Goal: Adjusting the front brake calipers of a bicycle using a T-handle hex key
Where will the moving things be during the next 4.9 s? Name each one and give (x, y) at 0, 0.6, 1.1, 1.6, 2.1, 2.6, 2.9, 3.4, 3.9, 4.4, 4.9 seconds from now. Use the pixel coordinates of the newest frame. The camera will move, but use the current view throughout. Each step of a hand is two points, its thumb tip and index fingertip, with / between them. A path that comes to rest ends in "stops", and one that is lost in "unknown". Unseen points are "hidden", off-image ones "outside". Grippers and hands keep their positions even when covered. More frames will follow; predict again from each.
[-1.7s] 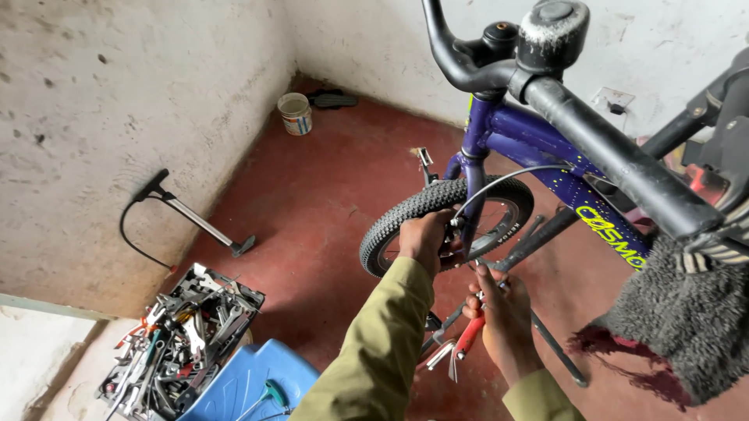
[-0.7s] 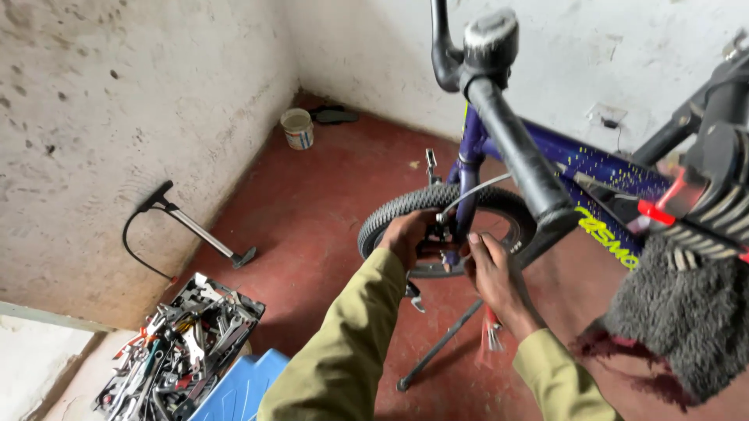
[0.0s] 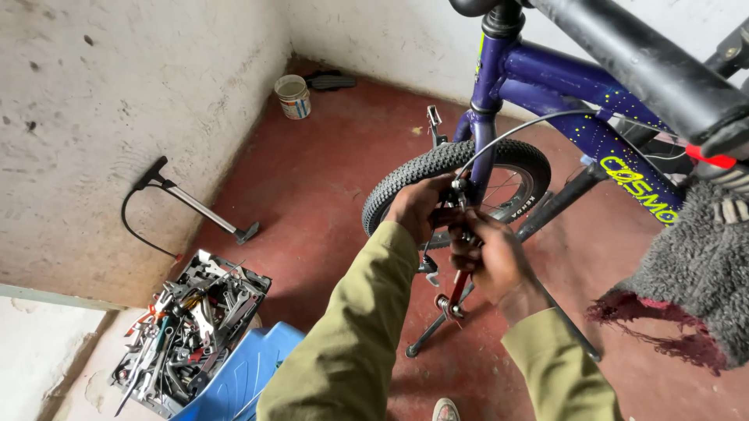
red folding hex key set: (456, 289) (454, 293) (450, 264) (444, 264) (446, 259) (445, 259) (445, 252) (441, 257) (444, 245) stops
right hand: (468, 210)/(458, 219) (463, 217)/(477, 225) (469, 189)/(454, 206) (472, 192)/(460, 208) (467, 189)/(461, 202) (462, 198)/(455, 212) (460, 195)/(467, 202) (467, 194)/(466, 201) (445, 214)/(450, 206) (460, 198)/(463, 200) (461, 198)/(462, 204)

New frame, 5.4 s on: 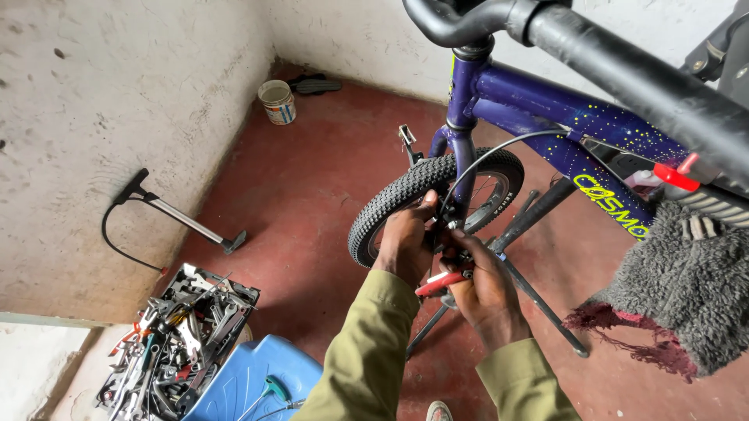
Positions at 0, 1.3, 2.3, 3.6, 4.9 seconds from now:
red folding hex key set: (440, 283) (462, 349) (449, 409) (415, 414) outside
small brake pad with metal stud: (445, 234) (422, 260) (407, 351) (343, 341) (349, 386)
left hand: (438, 189)/(439, 208) (409, 258)/(436, 259) (395, 346)/(416, 334) (347, 343)/(367, 322) (365, 376)/(384, 348)
right hand: (454, 230)/(455, 236) (463, 291)/(457, 296) (429, 362)/(432, 344) (408, 328)/(401, 298) (394, 377)/(400, 342)

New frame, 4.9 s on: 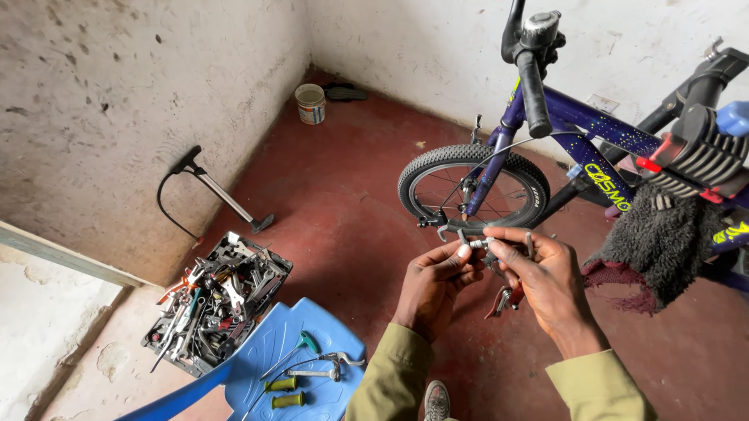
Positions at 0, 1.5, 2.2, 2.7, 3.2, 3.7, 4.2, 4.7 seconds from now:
red folding hex key set: (508, 295) (510, 320) (480, 329) (372, 368) (342, 375) (342, 356) (387, 283) (431, 238)
small brake pad with metal stud: (472, 242) (494, 263) (427, 281) (326, 355) (298, 368) (294, 367) hidden hidden
left hand: (470, 249)/(475, 241) (491, 267)/(494, 263) (430, 285)/(433, 278) (330, 359)/(331, 350) (302, 371)/(301, 371) (321, 352)/(325, 351) (379, 271)/(385, 264) (436, 229)/(443, 221)
right hand: (491, 245)/(492, 232) (513, 242)/(510, 271) (460, 261)/(459, 273) (337, 329)/(337, 339) (310, 353)/(309, 361) (318, 326)/(315, 336) (376, 263)/(364, 266) (451, 223)/(447, 214)

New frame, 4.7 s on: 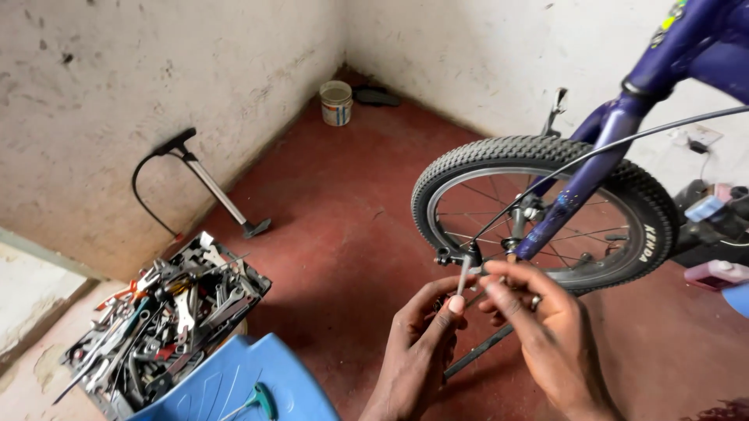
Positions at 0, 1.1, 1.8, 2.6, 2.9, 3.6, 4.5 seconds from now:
red folding hex key set: (451, 313) (429, 320) (523, 250) (551, 308) (570, 309) (565, 293) (580, 301)
brake lever with black cable: (460, 258) (559, 360) (520, 289) (559, 313) stops
left hand: (462, 299)/(477, 281) (434, 260)/(447, 262) (557, 206)/(563, 185) (517, 234)/(523, 232) (516, 233)/(551, 239) (507, 232)/(534, 235) (520, 220)/(540, 248)
right hand: (492, 286)/(486, 267) (571, 282)/(558, 300) (558, 223)/(591, 208) (586, 212)/(617, 228) (596, 215)/(616, 226) (593, 205)/(621, 217) (597, 217)/(624, 215)

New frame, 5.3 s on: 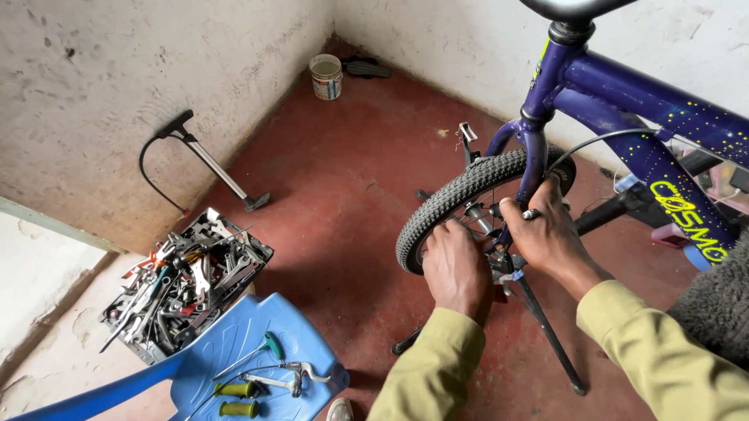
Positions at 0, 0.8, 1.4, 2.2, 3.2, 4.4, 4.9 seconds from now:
red folding hex key set: (486, 281) (458, 267) (437, 299) (472, 231) (463, 226) (428, 221) (415, 244)
left hand: (488, 237)/(457, 235) (490, 207)/(480, 260) (490, 238)/(463, 229) (469, 239)/(461, 232) (462, 248)/(450, 228) (466, 229)/(420, 206) (445, 247)/(431, 234)
right hand: (504, 202)/(534, 193) (508, 203)/(535, 195) (510, 200)/(532, 192) (511, 202)/(535, 191) (509, 199)/(533, 192) (525, 201)/(535, 189) (465, 272)/(449, 286)

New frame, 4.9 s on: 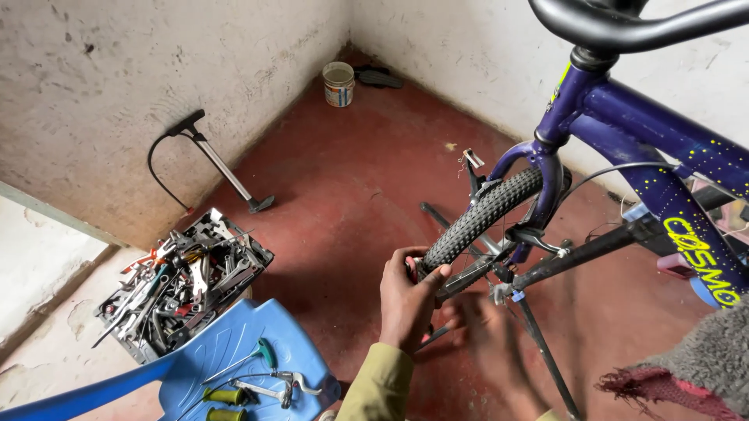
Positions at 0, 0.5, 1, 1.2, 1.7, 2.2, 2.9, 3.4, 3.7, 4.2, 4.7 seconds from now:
red folding hex key set: (412, 268) (379, 346) (289, 342) (266, 341) (208, 374) (214, 374) (239, 370) hidden hidden hidden hidden
teal T-handle hex key: (263, 351) (263, 351) (263, 351) (263, 351) (256, 346) (281, 340) (407, 257) (518, 263) (564, 293) (535, 352) (523, 350)
bicycle front wheel: (489, 232) (475, 236) (404, 271) (404, 271) (404, 271) (404, 271) (404, 271) (495, 217) (472, 227) (495, 253) (494, 248)
left hand: (444, 269)/(431, 254) (422, 289)/(405, 288) (357, 316)/(356, 286) (282, 322)/(282, 315) (215, 363)/(216, 360) (232, 370)/(222, 363) (371, 268)/(373, 261) (477, 203)/(469, 135) (454, 246)/(451, 204) (509, 277)/(509, 261) (516, 231)/(523, 232)
right hand: (463, 295)/(447, 308) (393, 323)/(390, 345) (331, 326)/(328, 314) (289, 351)/(283, 355) (236, 366)/(236, 364) (269, 353)/(271, 326) (385, 267)/(384, 251) (487, 270)/(493, 260) (535, 293)/(539, 284) (521, 348)/(524, 326) (512, 344)/(516, 325)

